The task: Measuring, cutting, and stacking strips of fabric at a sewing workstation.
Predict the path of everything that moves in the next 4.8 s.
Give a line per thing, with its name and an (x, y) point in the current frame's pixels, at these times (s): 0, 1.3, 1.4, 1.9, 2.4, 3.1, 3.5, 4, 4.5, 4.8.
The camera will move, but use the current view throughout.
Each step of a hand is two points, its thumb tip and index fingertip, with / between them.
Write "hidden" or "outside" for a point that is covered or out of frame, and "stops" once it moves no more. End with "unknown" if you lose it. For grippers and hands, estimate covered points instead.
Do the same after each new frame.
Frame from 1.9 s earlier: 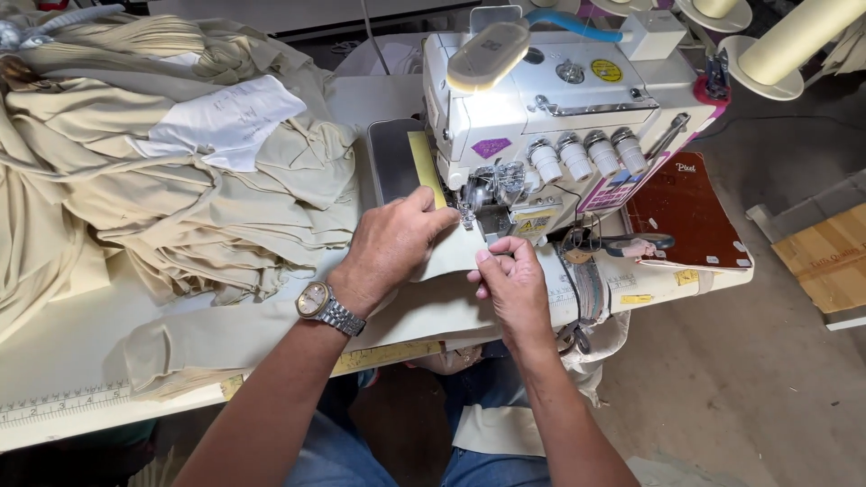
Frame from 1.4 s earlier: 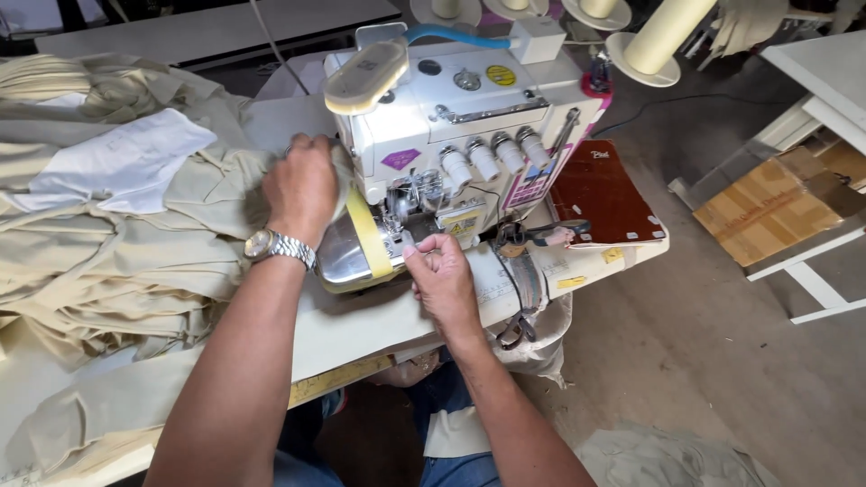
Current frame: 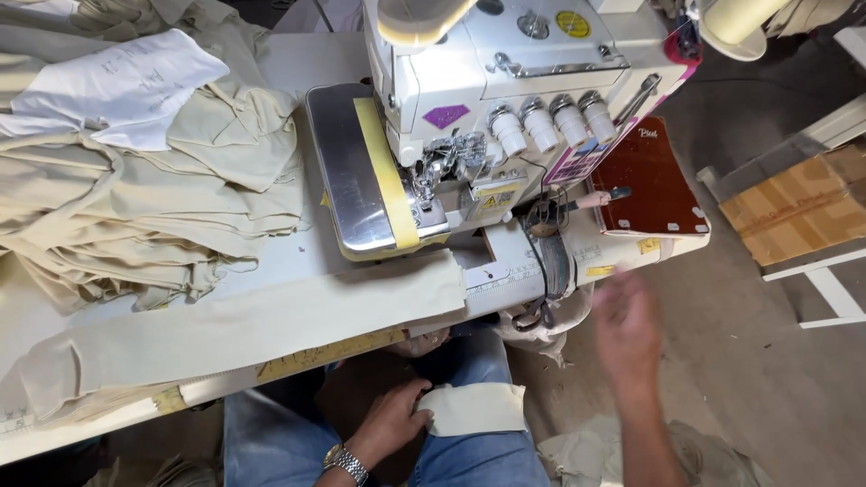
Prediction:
cream fabric strip: (257, 322) (257, 322) (262, 324) (252, 326) (328, 317) (410, 414) (403, 403) (420, 242) (394, 194) (365, 122)
left hand: (431, 414)/(431, 385) (458, 297)/(444, 267) (442, 295)/(441, 282) (432, 302)/(440, 293) outside (402, 379)/(391, 388) (402, 384)/(391, 360) (417, 215)/(414, 219) (389, 166)/(384, 165) (343, 105)/(343, 104)
right hand: (596, 293)/(612, 273) (495, 291)/(481, 294) (488, 291)/(475, 291) (450, 284)/(444, 290) (508, 285)/(509, 286) (418, 380)/(402, 374) (412, 382)/(396, 384) (446, 238)/(453, 225) (438, 218)/(446, 216) (438, 225)/(445, 222)

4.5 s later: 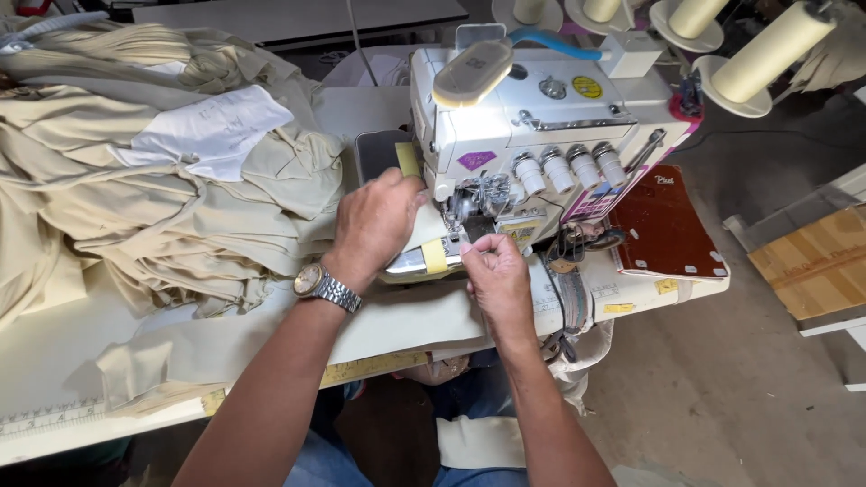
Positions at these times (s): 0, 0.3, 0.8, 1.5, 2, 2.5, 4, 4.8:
cream fabric strip: (426, 225) (404, 161) (488, 408) (484, 445) stops
cream fabric strip: (257, 341) (257, 341) (257, 341) (257, 341) (299, 336) (339, 338) (456, 281) (428, 221)
left hand: (423, 200)/(419, 199) (386, 146)/(386, 145) (479, 411)/(485, 388) (480, 343)/(468, 340) (467, 326)/(471, 324) (95, 388)/(74, 347) (453, 264)/(449, 265) (425, 199)/(420, 199)
right hand: (465, 248)/(473, 246) (466, 253)/(471, 252) (472, 387)/(468, 388) (526, 395)/(521, 376) (476, 330)/(470, 321) (521, 317)/(520, 319) (477, 275)/(480, 265) (465, 247)/(473, 252)

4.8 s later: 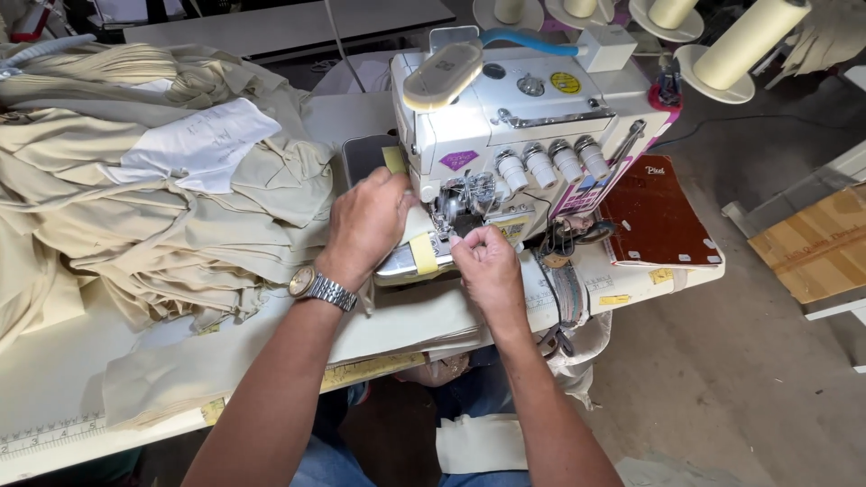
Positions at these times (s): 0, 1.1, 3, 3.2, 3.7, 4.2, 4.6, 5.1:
cream fabric strip: (417, 222) (476, 447) stops
cream fabric strip: (257, 349) (257, 349) (458, 340) (270, 427) (420, 430) (416, 412) (447, 271) (426, 241)
left hand: (413, 200)/(408, 200) (428, 446)/(431, 428) (155, 432)/(177, 366) (41, 446)/(44, 436) (408, 392)/(403, 400) (408, 389)/(398, 374) (439, 253)/(432, 258) (417, 215)/(413, 216)
right hand: (454, 246)/(462, 250) (559, 436)/(567, 416) (676, 318)/(664, 289) (529, 347)/(526, 345) (424, 397)/(412, 396) (429, 387)/(415, 389) (465, 268)/(471, 257) (454, 250)/(464, 251)

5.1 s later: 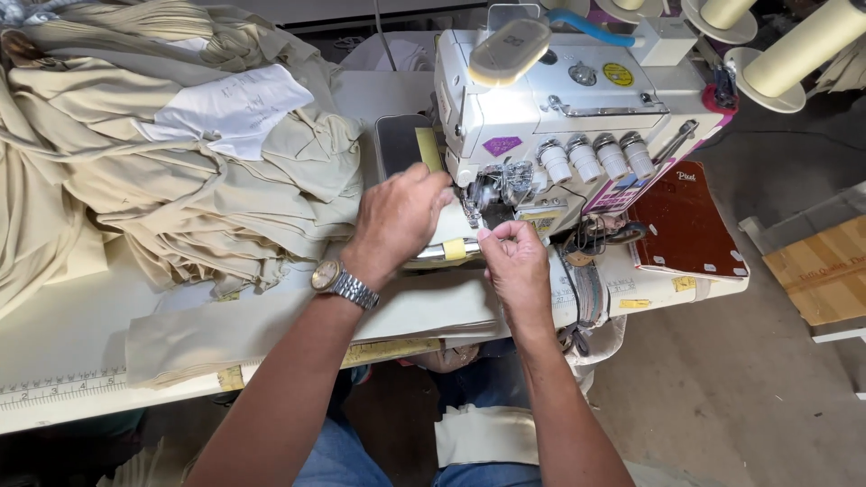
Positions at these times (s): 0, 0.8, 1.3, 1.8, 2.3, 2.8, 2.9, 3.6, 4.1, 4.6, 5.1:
cream fabric strip: (453, 223) (464, 370) (491, 437) stops
cream fabric strip: (271, 329) (271, 329) (271, 329) (313, 317) (389, 307) (342, 390) (399, 390) (417, 393) (474, 258) (456, 219) (409, 158)
left hand: (448, 196)/(443, 196) (480, 340)/(485, 332) (456, 412)/(453, 404) (475, 298)/(481, 301) (286, 341)/(296, 291) (281, 362)/(270, 345) (392, 362)/(391, 358) (435, 370)/(425, 359) (472, 234)/(469, 240) (451, 193)/(447, 185) (392, 131)/(388, 135)
right hand: (482, 234)/(491, 236) (484, 345)/(482, 322) (568, 428)/(573, 414) (538, 342)/(528, 332) (523, 282)/(517, 290) (454, 339)/(448, 341) (443, 353)/(434, 353) (444, 373)/(427, 373) (495, 256)/(499, 246) (486, 233)/(493, 239) (496, 269)/(502, 269)

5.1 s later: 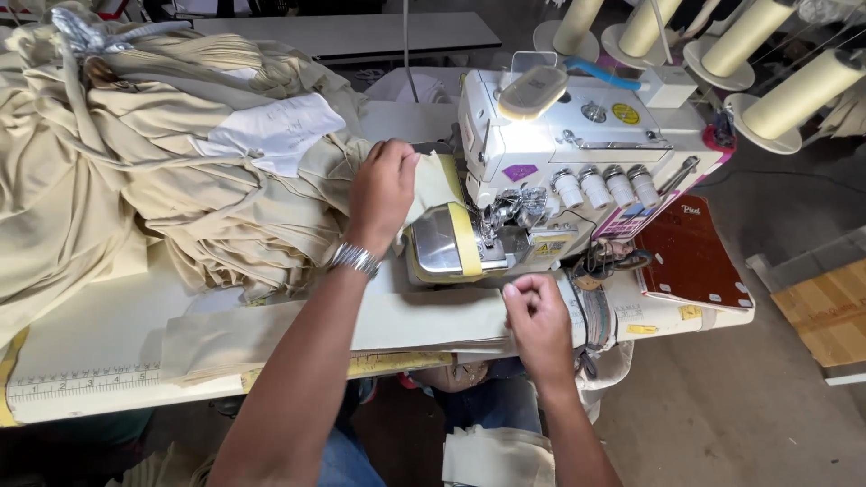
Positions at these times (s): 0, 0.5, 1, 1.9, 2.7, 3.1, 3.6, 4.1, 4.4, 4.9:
cream fabric strip: (430, 183) (482, 284) (497, 306) (494, 458) stops
cream fabric strip: (379, 322) (379, 322) (379, 322) (334, 329) (396, 321) (374, 395) (436, 412) (473, 352) (478, 268) (458, 229)
left hand: (416, 158)/(412, 161) (486, 306)/(487, 273) (483, 352)/(471, 361) (485, 317)/(487, 319) (151, 369)/(176, 312) (326, 369)/(334, 352) (442, 369)/(430, 376) (476, 311)/(479, 302) (481, 243)/(477, 251) (458, 201)/(453, 202)
right hand: (507, 289)/(512, 289) (488, 283)/(474, 287) (525, 271)/(520, 273) (543, 385)/(538, 367) (553, 301)/(552, 305) (466, 357)/(461, 366) (455, 382)/(437, 373) (500, 313)/(488, 311) (504, 271)/(509, 264) (496, 254)/(503, 259)

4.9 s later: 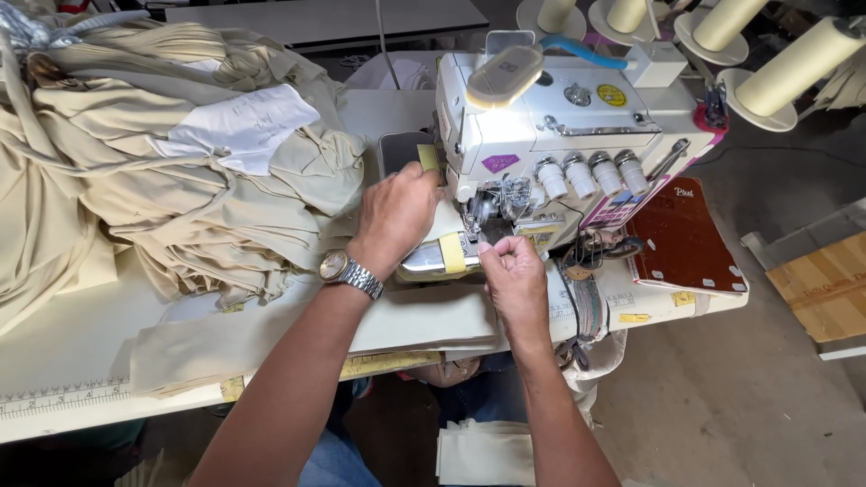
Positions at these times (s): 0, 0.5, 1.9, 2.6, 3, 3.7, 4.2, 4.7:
cream fabric strip: (444, 221) (385, 186) (483, 449) stops
cream fabric strip: (264, 341) (264, 341) (264, 341) (355, 309) (350, 301) (328, 334) (361, 372) (365, 380)
left hand: (440, 192)/(436, 193) (366, 159)/(369, 162) (483, 360)/(481, 357) (478, 309)/(474, 296) (472, 315)/(476, 317) (159, 362)/(135, 320) (412, 385)/(420, 382) (428, 389)/(414, 390)
right hand: (481, 247)/(488, 252) (500, 299)/(502, 293) (550, 450)/(525, 451) unknown

